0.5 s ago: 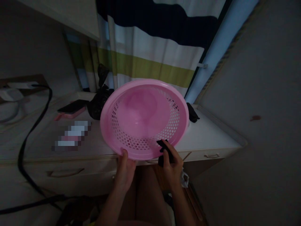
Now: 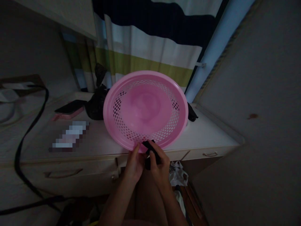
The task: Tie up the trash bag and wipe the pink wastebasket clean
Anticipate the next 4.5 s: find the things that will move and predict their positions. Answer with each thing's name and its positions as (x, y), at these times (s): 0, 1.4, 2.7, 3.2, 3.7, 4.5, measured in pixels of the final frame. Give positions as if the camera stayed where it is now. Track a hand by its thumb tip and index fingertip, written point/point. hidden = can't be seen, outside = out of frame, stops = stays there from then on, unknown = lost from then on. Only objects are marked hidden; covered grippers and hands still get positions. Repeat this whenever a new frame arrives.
pink wastebasket: (146, 111) (148, 119) (147, 119) (156, 123) (152, 120) (146, 115)
black wiping cloth: (150, 152) (161, 146) (135, 152) (141, 153) (131, 150) (164, 143)
left hand: (140, 143)/(142, 139) (137, 149)/(131, 142) (130, 151)/(133, 150) (130, 150)/(135, 146) unknown
right hand: (151, 152)/(149, 142) (164, 155)/(156, 145) (135, 163)/(130, 151) (142, 160)/(139, 149) (132, 157)/(127, 146) (164, 149)/(159, 142)

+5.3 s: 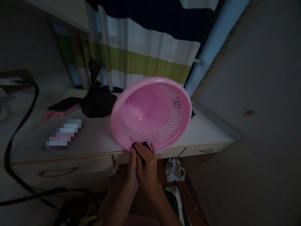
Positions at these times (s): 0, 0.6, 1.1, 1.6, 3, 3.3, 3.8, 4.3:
black wiping cloth: (142, 148) (140, 149) (138, 149) (142, 150) (152, 147) (146, 149) (157, 142) (155, 144)
right hand: (139, 155)/(133, 145) (141, 154)/(135, 144) (138, 158)/(131, 148) (141, 160)/(135, 150) (154, 155)/(146, 147) (149, 159)/(140, 151) (158, 149)/(152, 143) (158, 154)/(151, 145)

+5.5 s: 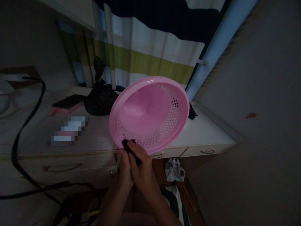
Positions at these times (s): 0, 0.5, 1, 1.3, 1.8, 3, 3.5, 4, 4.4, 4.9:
black wiping cloth: (129, 148) (137, 150) (128, 142) (140, 150) (168, 142) (150, 151) (176, 138) (150, 151) (173, 141) (152, 150)
right hand: (131, 155)/(127, 143) (139, 159)/(134, 149) (129, 151)/(127, 139) (142, 161)/(137, 150) (170, 152)/(162, 143) (155, 161)/(148, 152) (179, 147)/(170, 139) (154, 162)/(148, 152) (175, 150)/(167, 142) (155, 157)/(149, 149)

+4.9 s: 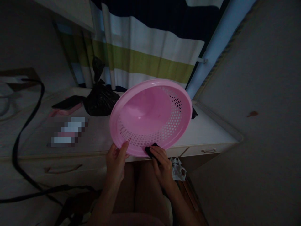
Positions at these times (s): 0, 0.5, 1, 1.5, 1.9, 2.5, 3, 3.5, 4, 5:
pink wastebasket: (151, 117) (138, 111) (148, 115) (150, 118) (150, 118) (147, 117) (150, 118) (150, 116) stops
black wiping cloth: (151, 150) (147, 148) (171, 133) (168, 140) (151, 148) (143, 150) (157, 147) (129, 148) (133, 152) (118, 143)
left hand: (128, 141)/(125, 138) (133, 144)/(137, 140) (132, 143)/(131, 136) (132, 144)/(130, 137) (131, 144)/(130, 138) (129, 145)/(132, 140) (129, 145)/(132, 140) (127, 150)/(133, 145) (119, 150)/(134, 146) (136, 144)/(138, 139)
right hand: (154, 157)/(149, 149) (150, 155)/(146, 147) (174, 142)/(166, 135) (168, 147)/(163, 138) (157, 156)/(151, 146) (146, 159)/(142, 147) (160, 154)/(154, 145) (132, 158)/(126, 146) (139, 162)/(131, 154) (123, 156)/(113, 146)

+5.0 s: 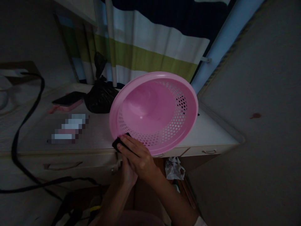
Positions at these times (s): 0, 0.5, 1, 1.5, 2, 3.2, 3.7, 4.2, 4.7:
pink wastebasket: (154, 114) (140, 107) (146, 111) (154, 115) (155, 117) (155, 115) (149, 111) (145, 109) (147, 110)
black wiping cloth: (121, 142) (132, 150) (148, 151) (164, 141) (166, 141) (176, 132) (168, 139) (156, 143) (155, 145)
left hand: (138, 143)/(140, 138) (118, 147)/(129, 143) (131, 142)/(132, 136) (139, 145)/(134, 138) (139, 145)/(134, 138) (137, 144)/(132, 137) (133, 143)/(130, 136) stops
right hand: (126, 155)/(116, 145) (135, 164)/(126, 157) (154, 163)/(144, 156) (164, 150)/(160, 141) (171, 149)/(163, 140) (181, 141)/(172, 133) (175, 149)/(166, 140) (158, 161)/(154, 144) (161, 157)/(153, 141)

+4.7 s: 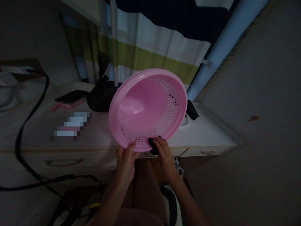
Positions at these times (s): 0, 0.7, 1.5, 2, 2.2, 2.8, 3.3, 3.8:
pink wastebasket: (148, 110) (146, 111) (150, 115) (149, 106) (144, 105) (154, 114) (150, 113) (149, 111)
black wiping cloth: (155, 144) (148, 150) (158, 148) (157, 144) (154, 144) (168, 142) (146, 150) (149, 147)
left hand: (135, 142)/(131, 135) (133, 143)/(129, 138) (128, 136)/(125, 131) (124, 134)/(127, 132) (137, 134)/(143, 132) (140, 138)/(139, 132) (136, 139)/(139, 138) (136, 138)/(138, 135)
right hand: (161, 156)/(153, 140) (155, 157)/(147, 146) (163, 156)/(155, 144) (163, 151)/(157, 139) (160, 151)/(154, 139) (175, 152)/(167, 139) (153, 160)/(147, 147) (155, 158)/(150, 143)

